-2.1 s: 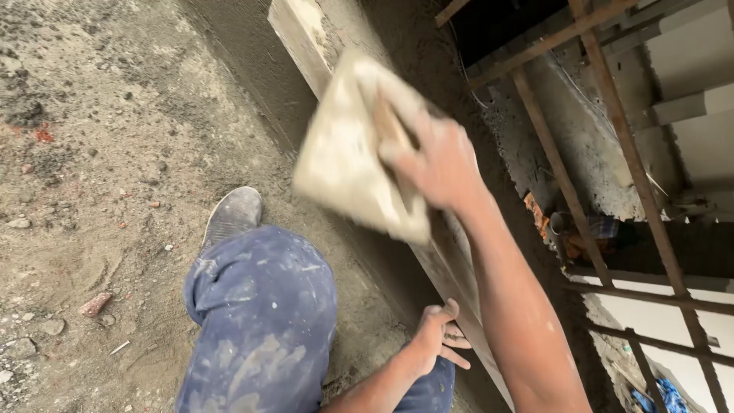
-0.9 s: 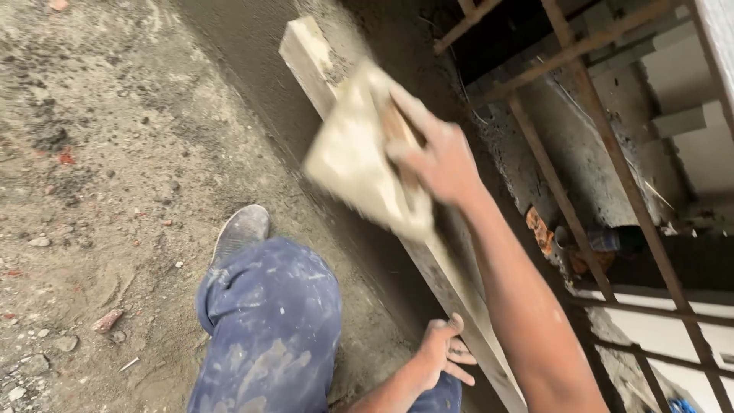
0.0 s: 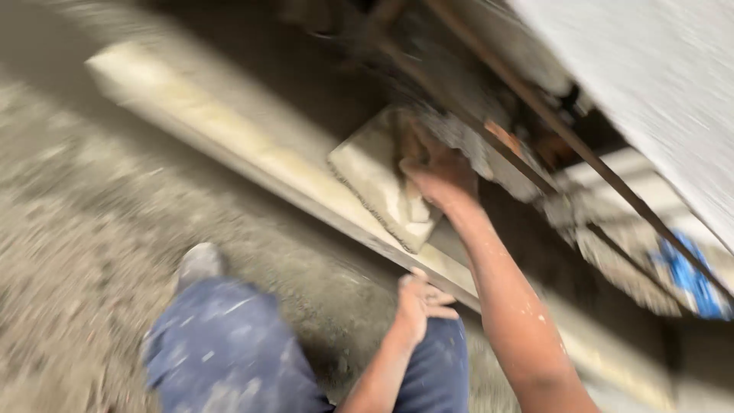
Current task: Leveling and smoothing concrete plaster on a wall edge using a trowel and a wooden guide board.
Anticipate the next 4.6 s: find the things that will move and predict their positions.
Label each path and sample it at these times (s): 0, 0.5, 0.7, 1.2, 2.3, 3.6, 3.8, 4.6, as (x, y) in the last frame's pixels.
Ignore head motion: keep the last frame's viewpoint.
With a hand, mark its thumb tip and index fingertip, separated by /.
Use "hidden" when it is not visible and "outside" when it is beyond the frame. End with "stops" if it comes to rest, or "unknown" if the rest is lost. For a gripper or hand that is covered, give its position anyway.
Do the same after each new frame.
rectangular plastering float with wooden handle: (388, 178) (514, 267) (529, 284) (648, 341) (533, 312) (536, 303) (525, 302) (524, 309)
left hand: (423, 279)/(425, 276) (419, 283)/(437, 290) (414, 275)/(438, 302) (417, 282)/(444, 309) (421, 279)/(436, 315) (415, 289)/(430, 294) (409, 295)/(430, 295) (409, 293)/(417, 296)
right hand: (405, 169)/(418, 120) (527, 267)/(543, 236) (535, 286)/(550, 255) (652, 349)/(662, 312) (547, 332)/(569, 322) (554, 306)/(550, 318) (545, 304)/(564, 300) (537, 318)/(546, 331)

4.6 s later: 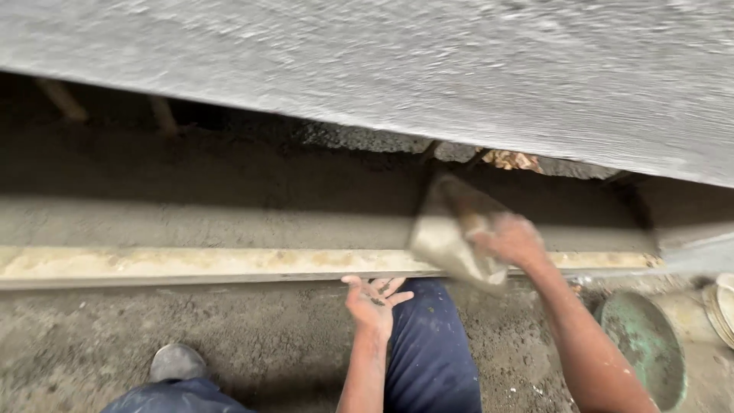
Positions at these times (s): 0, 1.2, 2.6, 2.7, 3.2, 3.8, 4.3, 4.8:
rectangular plastering float with wooden handle: (459, 232) (248, 188) (314, 185) (334, 194) (299, 240) (212, 181) (370, 201) (229, 209)
left hand: (339, 276)/(363, 268) (350, 261)/(371, 255) (358, 249)/(383, 247) (356, 248)/(379, 246) (374, 249)/(396, 238) (368, 238)/(394, 237) (366, 224)/(392, 223) (365, 227)/(394, 226)
right hand: (471, 236)/(489, 241) (257, 184)/(258, 149) (317, 189)/(311, 136) (338, 199)/(340, 142) (303, 246)/(299, 197) (210, 196)/(190, 127) (366, 213)/(370, 153) (221, 225)/(216, 142)

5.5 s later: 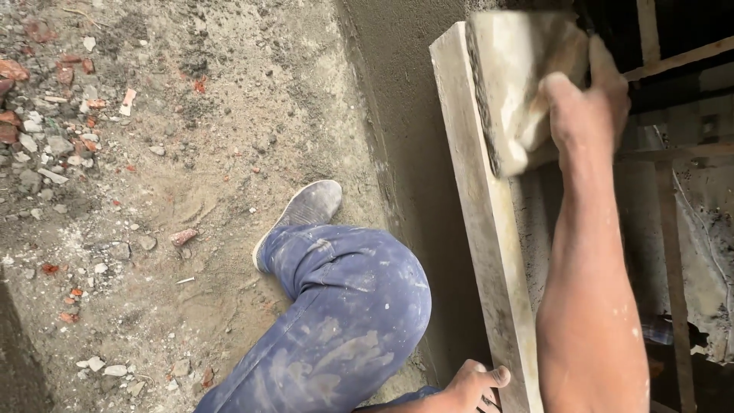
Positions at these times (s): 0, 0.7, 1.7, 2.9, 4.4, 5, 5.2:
rectangular plastering float with wooden handle: (528, 86) (585, 400) outside outside outside outside outside
left hand: (503, 368)/(494, 388) (506, 349)/(500, 361) unknown
right hand: (549, 91)/(605, 33) (580, 392)/outside (564, 377)/(570, 388) outside outside outside outside

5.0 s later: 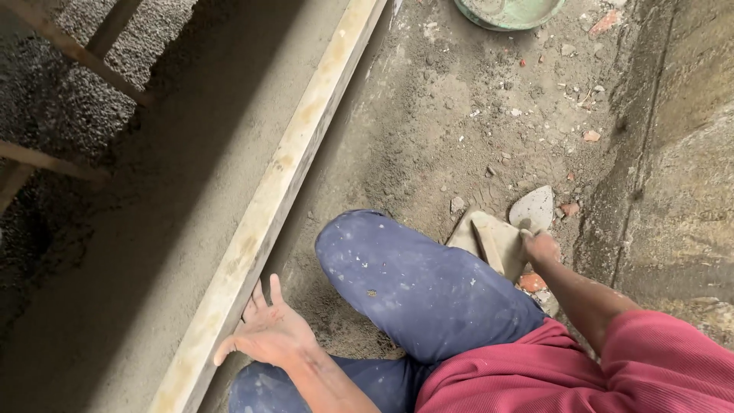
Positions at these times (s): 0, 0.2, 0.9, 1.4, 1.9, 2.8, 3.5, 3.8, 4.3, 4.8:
rounded steel mason's trowel: (532, 213) (529, 214) (549, 201) (459, 113) (437, 77) (362, 185) (367, 167) (367, 170) (354, 193) (397, 198)
left hand: (209, 360)/(223, 300) (214, 366)/(224, 309) (209, 356)/(207, 301) (202, 360)/(211, 311) (192, 347)/(214, 304) (186, 361)/(221, 310) (181, 364)/(222, 305) (182, 366)/(220, 317) (184, 361)/(220, 309) (186, 359)/(224, 303)
right hand: (523, 234)/(532, 245) (522, 230)/(530, 248) (528, 213)/(536, 214) (467, 136)/(467, 147) (438, 106)/(446, 103) (377, 218)/(382, 210) (390, 195)/(395, 188) (394, 202)/(398, 195) (373, 218)/(381, 210) (397, 229)/(399, 222)

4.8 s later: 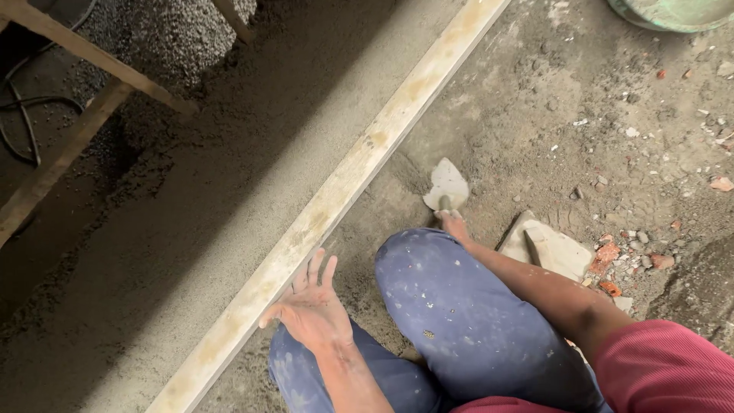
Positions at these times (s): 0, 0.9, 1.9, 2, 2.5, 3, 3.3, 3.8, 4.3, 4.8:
rounded steel mason's trowel: (446, 189) (420, 184) (384, 187) (376, 187) outside (16, 382) outside outside outside outside
left hand: (255, 316)/(280, 264) (259, 308)/(278, 276) (284, 251)/(313, 249) (276, 254)/(311, 245) (264, 271)/(307, 236) (278, 257)/(321, 233) (277, 251)/(315, 228) (262, 250)/(311, 228) (263, 254)/(318, 232) (251, 263)/(310, 231)
right hand: (437, 219)/(439, 212) (423, 203)/(423, 204) unknown

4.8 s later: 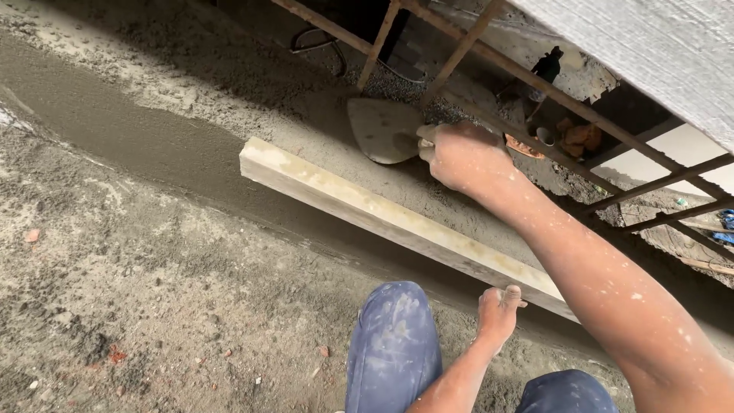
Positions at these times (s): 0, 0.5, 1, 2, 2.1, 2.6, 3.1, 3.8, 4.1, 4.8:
rounded steel mason's trowel: (388, 131) (486, 177) (571, 227) (652, 284) (628, 285) (646, 295) outside outside outside outside
left hand: (518, 286)/(513, 307) (526, 289)/(526, 307) (514, 286)/(516, 308) (507, 277)/(508, 293) (509, 279)/(504, 293) (515, 283)/(502, 297) (501, 280)/(500, 296) (487, 275)/(498, 285) (496, 276)/(484, 271) (478, 285)/(482, 281)
right hand: (423, 155)/(422, 139) (530, 205)/(521, 189) (607, 262)/(611, 251) (673, 317)/(672, 320) (662, 324)/(648, 324) (689, 332)/(671, 310) outside outside outside outside

